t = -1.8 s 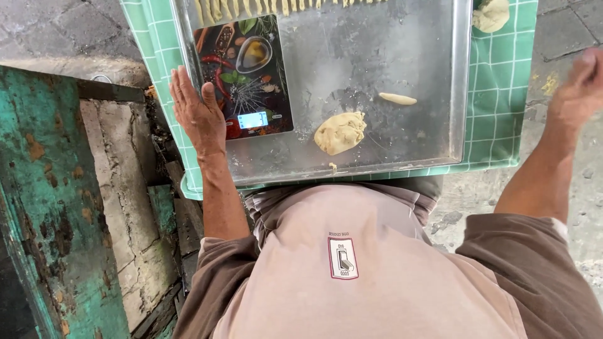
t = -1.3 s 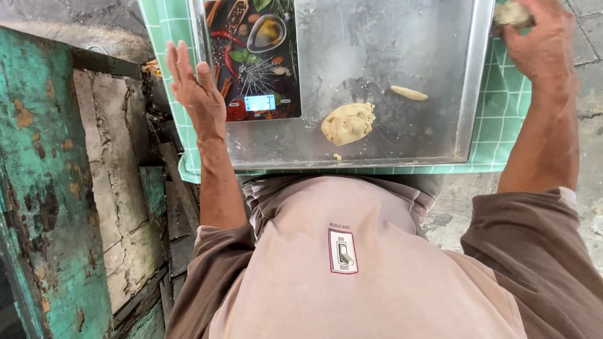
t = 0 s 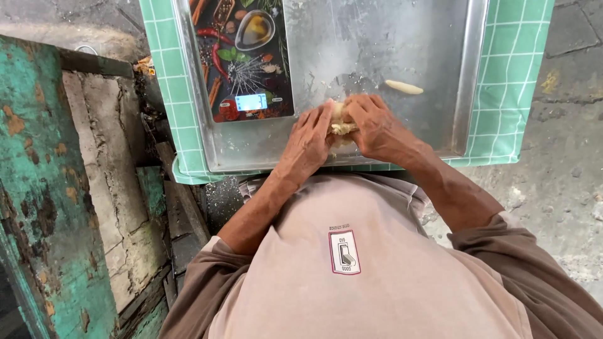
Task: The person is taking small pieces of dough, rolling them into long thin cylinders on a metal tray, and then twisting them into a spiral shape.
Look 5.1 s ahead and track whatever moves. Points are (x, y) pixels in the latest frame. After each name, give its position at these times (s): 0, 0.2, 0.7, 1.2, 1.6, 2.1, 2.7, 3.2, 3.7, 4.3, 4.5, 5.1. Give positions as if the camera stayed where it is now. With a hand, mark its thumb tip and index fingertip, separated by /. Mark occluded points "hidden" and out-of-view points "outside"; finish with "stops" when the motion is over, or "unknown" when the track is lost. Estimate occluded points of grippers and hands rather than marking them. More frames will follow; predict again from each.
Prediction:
large lump of pale dough: (341, 132) (342, 128) (346, 129) (347, 128) (341, 107) (338, 110) (360, 112) (354, 96) (360, 91) (370, 103) (359, 104) (348, 93)
left hand: (340, 138)/(330, 105) (339, 139)/(331, 105) (334, 125)/(334, 112) (343, 148)/(341, 106) (340, 112)/(331, 97) (345, 117)/(324, 78) (343, 84)/(324, 38) (334, 72)/(340, 94) (313, 67)/(313, 27) (345, 84)/(334, 31) (309, 56)/(293, 10) (335, 65)/(338, 92)
right hand: (343, 135)/(348, 120) (348, 130)/(346, 109) (354, 123)/(350, 109) (337, 140)/(340, 102) (346, 117)/(350, 86) (350, 114)/(347, 96) (373, 92)/(356, 95) (382, 71)/(369, 58) (382, 57)/(367, 76) (394, 71)/(392, 20) (359, 98)/(352, 87) (372, 63)/(382, 25)

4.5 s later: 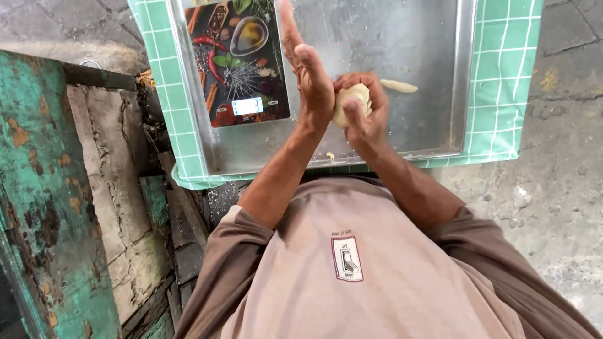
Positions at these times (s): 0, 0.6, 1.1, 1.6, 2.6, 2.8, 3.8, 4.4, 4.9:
large lump of pale dough: (351, 104) (341, 94) (341, 89) (321, 88) (334, 110) (332, 97) (349, 94) (336, 80) (340, 96)
left hand: (300, 58)/(285, 14) (327, 66)/(331, 93) (300, 72)/(319, 37) (324, 73)/(325, 66) (318, 76)/(325, 99) (298, 80)/(300, 42) (295, 52)/(288, 9) (328, 69)/(334, 71) (325, 89)/(329, 50)
right hand: (351, 97)/(344, 87) (363, 63)/(373, 27) (342, 91)/(341, 76) (345, 98)/(385, 54) (318, 144)/(333, 85) (334, 115)/(323, 78) (349, 100)/(339, 72) (325, 105)/(344, 60) (343, 92)/(337, 73)

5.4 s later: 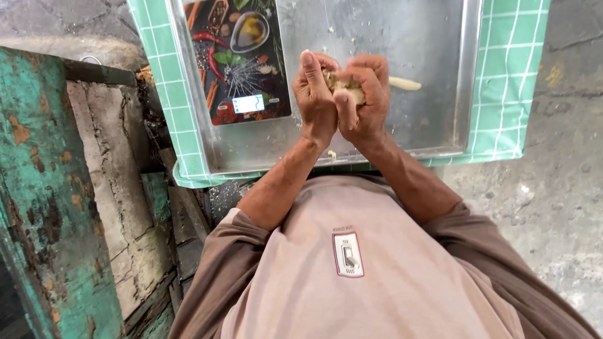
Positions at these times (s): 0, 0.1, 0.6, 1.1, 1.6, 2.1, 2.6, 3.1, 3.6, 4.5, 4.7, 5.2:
large lump of pale dough: (345, 90) (340, 86) (359, 96) (343, 78) (337, 69) (346, 89) (349, 90) (319, 87) (336, 96) (351, 71) (334, 79) (360, 87)
left hand: (306, 58)/(335, 72) (308, 54)/(337, 75) (348, 74)/(371, 67) (292, 49)/(341, 24) (330, 90)/(315, 49) (348, 121)/(337, 65) (350, 116)/(335, 74) (282, 75)/(305, 66) (336, 95)/(331, 71) (314, 67)/(333, 37) (344, 70)/(329, 42) (299, 73)/(326, 19)
right hand: (348, 86)/(344, 77) (356, 69)/(351, 84) (404, 30)/(392, 7) (337, 92)/(342, 58) (345, 107)/(356, 44) (348, 116)/(356, 49) (342, 83)/(346, 65) (324, 111)/(345, 54) (332, 128)/(356, 39) (400, 52)/(358, 45) (384, 82)/(348, 45) (355, 96)/(353, 62)

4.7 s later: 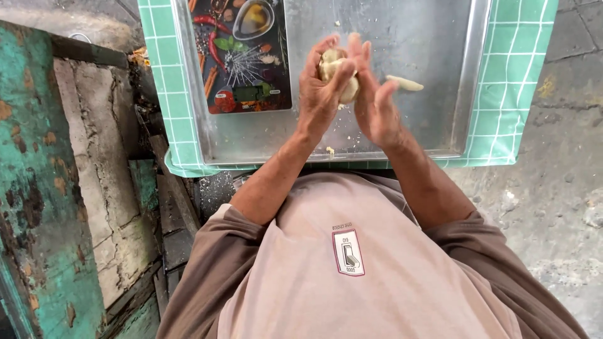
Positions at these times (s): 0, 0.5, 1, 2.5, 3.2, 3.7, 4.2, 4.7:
large lump of pale dough: (338, 75) (366, 84) (346, 52) (343, 79) (341, 71) (352, 66) (333, 66) (339, 79)
left hand: (350, 66)/(336, 37) (306, 66)/(335, 13) (336, 76)/(329, 35) (338, 81)/(333, 65) (318, 68)/(320, 47) (342, 65)/(343, 70) (313, 63)/(329, 64) (331, 75)/(310, 44)
right hand: (391, 81)/(355, 41) (362, 93)/(361, 58) (381, 68)/(367, 44) (351, 83)/(354, 61) (383, 71)/(371, 44) (340, 67)/(360, 35) (359, 86)/(381, 28) (329, 102)/(344, 68)

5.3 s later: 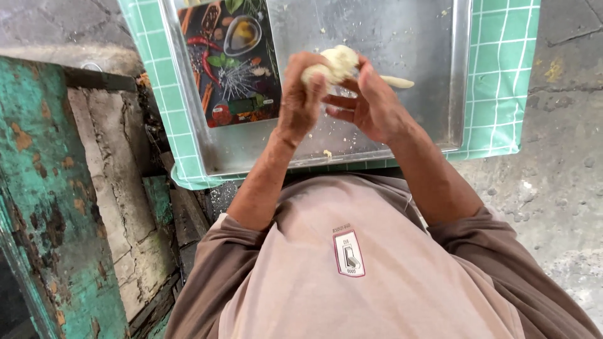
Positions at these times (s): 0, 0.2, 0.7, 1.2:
large lump of pale dough: (334, 66) (336, 72) (323, 88) (334, 88)
left hand: (317, 79)/(325, 71) (327, 82)/(306, 52) (293, 56)/(311, 66) (288, 54)/(279, 21)
right hand: (366, 74)/(340, 62) (357, 69)/(360, 67) (340, 80)/(339, 70) (330, 87)/(325, 68)

